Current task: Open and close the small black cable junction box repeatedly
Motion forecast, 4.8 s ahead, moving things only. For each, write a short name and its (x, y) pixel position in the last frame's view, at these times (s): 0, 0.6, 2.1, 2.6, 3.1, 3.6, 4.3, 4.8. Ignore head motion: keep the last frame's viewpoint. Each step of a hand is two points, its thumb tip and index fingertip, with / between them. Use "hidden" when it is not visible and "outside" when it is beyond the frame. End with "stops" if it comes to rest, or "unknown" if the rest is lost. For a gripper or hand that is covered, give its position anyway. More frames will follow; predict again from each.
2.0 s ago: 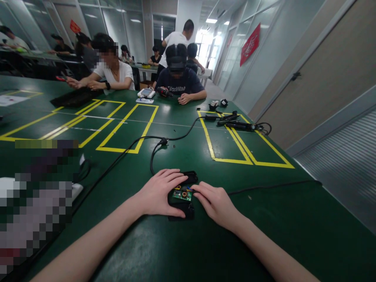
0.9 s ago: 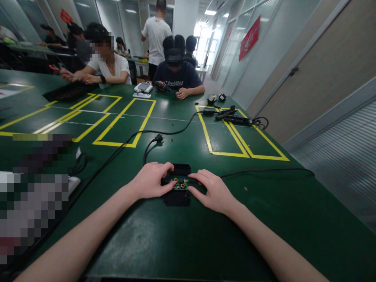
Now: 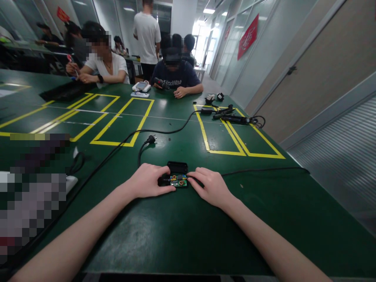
black junction box lid: (177, 167) (177, 167) (177, 167) (177, 168) (182, 174) (180, 177) (181, 175) (179, 178)
left hand: (173, 187)/(167, 178) (162, 159)/(149, 171) (172, 171)/(162, 179) (171, 170)/(171, 166) (177, 181)/(175, 179) (174, 181)/(165, 180) (173, 182)/(170, 174) (173, 182)/(169, 176)
right hand: (188, 179)/(186, 178) (194, 170)/(202, 183) (191, 179)/(190, 183) (190, 179)/(191, 183) (191, 177)/(185, 171) (189, 177)/(185, 172) (190, 176)/(188, 171) (187, 180)/(186, 175)

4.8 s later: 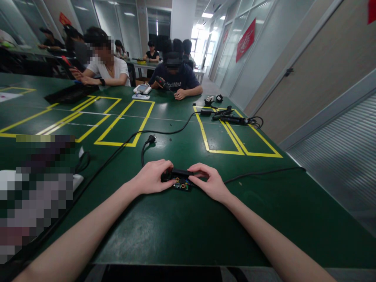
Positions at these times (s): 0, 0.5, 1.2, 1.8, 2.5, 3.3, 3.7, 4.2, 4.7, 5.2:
black junction box lid: (181, 174) (179, 179) (179, 180) (183, 179) (183, 177) (183, 178) (184, 178) (186, 178) (187, 179) (184, 176)
left hand: (175, 181)/(171, 174) (175, 191)/(172, 176) (175, 187)/(169, 180) (178, 185)/(174, 177) (182, 184)/(185, 173) (182, 185)/(186, 176) (181, 185)/(187, 173) (182, 183)/(189, 173) (177, 183)/(189, 171) (185, 185)/(185, 165)
right hand: (188, 178)/(187, 174) (187, 183)/(188, 181) (187, 186)/(187, 184) (188, 187)/(187, 182) (184, 183)/(186, 180) (185, 184)/(183, 178) (186, 183)/(184, 178) stops

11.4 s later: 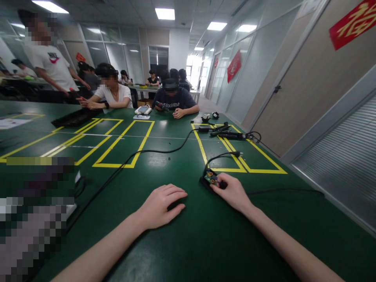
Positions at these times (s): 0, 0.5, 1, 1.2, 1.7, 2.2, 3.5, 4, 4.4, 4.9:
wired green circuit board: (211, 179) (182, 216) (182, 213) (182, 209) (180, 209) (180, 209) (180, 203) (182, 198) (184, 209) (183, 212)
black junction box base: (208, 184) (181, 225) (180, 224) (180, 221) (182, 228) (182, 228) (182, 228) (182, 228) (184, 220) (183, 217)
black junction box lid: (204, 180) (196, 187) (184, 197) (184, 196) (182, 190) stops
left hand: (184, 206)/(188, 198) (190, 238)/(186, 213) (188, 227)/(190, 202) (187, 230)/(190, 197) (182, 232)/(186, 198) (184, 234)/(186, 202) (173, 200)/(176, 199) (179, 216)/(173, 197) (181, 238)/(176, 207) (176, 222)/(174, 210)
right hand: (212, 185)/(219, 188) (187, 224)/(192, 221) (186, 218)/(181, 207) (184, 215)/(181, 205) (184, 210)/(181, 207) (184, 210)/(177, 202) (189, 201)/(186, 193) (195, 196)/(195, 198) (197, 203)/(196, 205) (194, 209)/(195, 210)

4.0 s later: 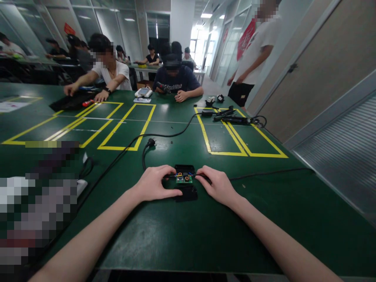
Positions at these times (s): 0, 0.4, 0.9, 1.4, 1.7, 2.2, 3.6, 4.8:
wired green circuit board: (184, 178) (186, 187) (184, 190) (185, 189) (185, 189) (184, 189) (184, 191) hidden
black junction box lid: (184, 169) (184, 169) (184, 169) (184, 169) (184, 169) (184, 169) (187, 177) (186, 187)
left hand: (181, 193)/(176, 177) (182, 210)/(178, 186) (178, 198)/(176, 188) (171, 181)/(175, 184) (173, 181)/(177, 183) (174, 181)/(178, 185) (176, 178)/(174, 180) (182, 182)/(180, 183)
right hand: (196, 176)/(196, 178) (198, 182)/(196, 185) (195, 187)/(195, 189) (196, 181)/(194, 187) (194, 183)/(195, 187) (195, 185)/(194, 187) (195, 179)/(189, 173) (192, 191)/(189, 187)

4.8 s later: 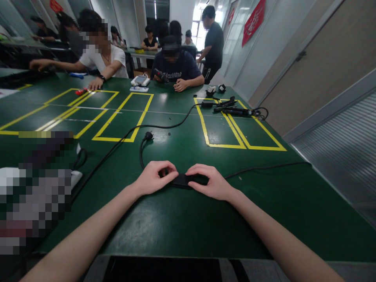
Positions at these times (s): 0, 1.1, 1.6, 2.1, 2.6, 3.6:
left hand: (178, 174)/(176, 174) (181, 186)/(178, 180) (182, 184)/(180, 174) (183, 183)/(185, 171) stops

